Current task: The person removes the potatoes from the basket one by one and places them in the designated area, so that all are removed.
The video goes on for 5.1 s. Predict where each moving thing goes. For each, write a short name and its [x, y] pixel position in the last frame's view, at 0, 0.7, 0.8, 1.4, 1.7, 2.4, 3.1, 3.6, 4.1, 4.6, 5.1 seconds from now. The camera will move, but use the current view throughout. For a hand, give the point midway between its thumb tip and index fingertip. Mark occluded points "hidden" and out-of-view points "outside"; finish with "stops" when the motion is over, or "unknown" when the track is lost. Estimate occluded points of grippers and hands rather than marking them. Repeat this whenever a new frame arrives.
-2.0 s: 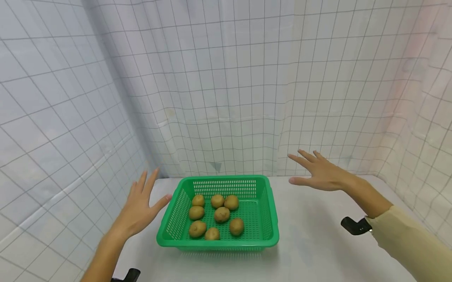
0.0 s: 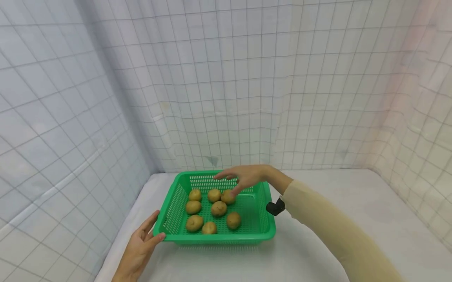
brown potato: [234, 221] [234, 221] [234, 221] [233, 221] [235, 221] [235, 209] [251, 193] [266, 184] [282, 182] [292, 184] [295, 188]
right hand: [213, 187] [212, 211] [214, 215] [225, 222] [227, 222] [227, 210] [243, 194] [257, 185] [273, 182] [283, 184] [286, 188]

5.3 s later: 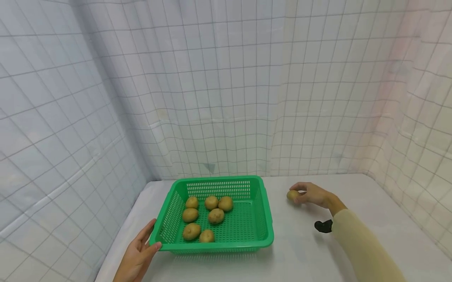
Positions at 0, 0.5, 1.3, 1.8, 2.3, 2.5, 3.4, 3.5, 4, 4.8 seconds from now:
right hand: [284, 196] [284, 198] [286, 189] [279, 184] [271, 183] [267, 183] [248, 183] [244, 183] [227, 188] [206, 200]

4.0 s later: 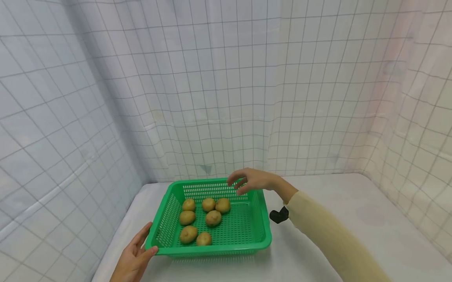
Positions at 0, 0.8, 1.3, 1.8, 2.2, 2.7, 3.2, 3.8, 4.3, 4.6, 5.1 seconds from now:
brown potato: [213, 219] [213, 219] [213, 219] [213, 219] [213, 221] [213, 219] [211, 206] [218, 198] [226, 195] [234, 193] [248, 188]
right hand: [224, 189] [203, 203] [201, 211] [204, 218] [204, 223] [205, 220] [202, 206] [208, 198] [217, 195] [224, 194] [238, 189]

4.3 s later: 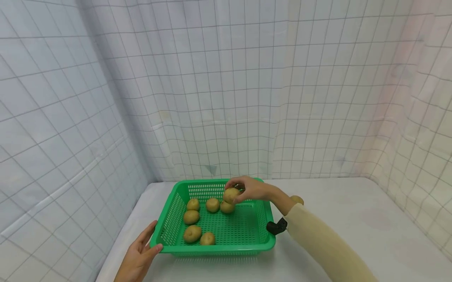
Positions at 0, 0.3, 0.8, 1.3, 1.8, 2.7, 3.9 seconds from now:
brown potato: [231, 196] [239, 193] [253, 189] [266, 188] [282, 185] [304, 190] [315, 202]
right hand: [222, 195] [228, 194] [243, 190] [255, 188] [273, 186] [294, 189] [304, 200]

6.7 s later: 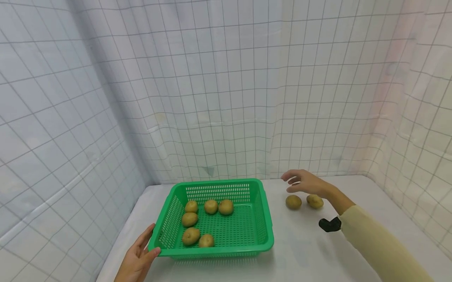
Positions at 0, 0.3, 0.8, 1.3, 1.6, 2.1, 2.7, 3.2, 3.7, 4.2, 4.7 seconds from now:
right hand: [276, 185] [271, 185] [259, 187] [247, 188] [238, 189] [224, 192] [207, 202] [198, 216] [196, 235] [200, 244] [199, 239]

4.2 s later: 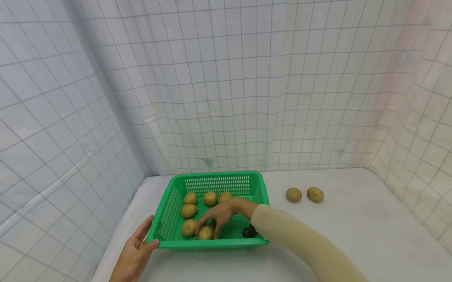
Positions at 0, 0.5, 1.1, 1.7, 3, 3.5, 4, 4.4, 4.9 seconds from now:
yellowish potato: [206, 233] [206, 229] [204, 219] [204, 205] [237, 192] [251, 190] [266, 187] [276, 187] [295, 183]
right hand: [199, 236] [198, 232] [196, 222] [196, 207] [229, 194] [242, 192] [258, 188] [267, 188] [286, 184]

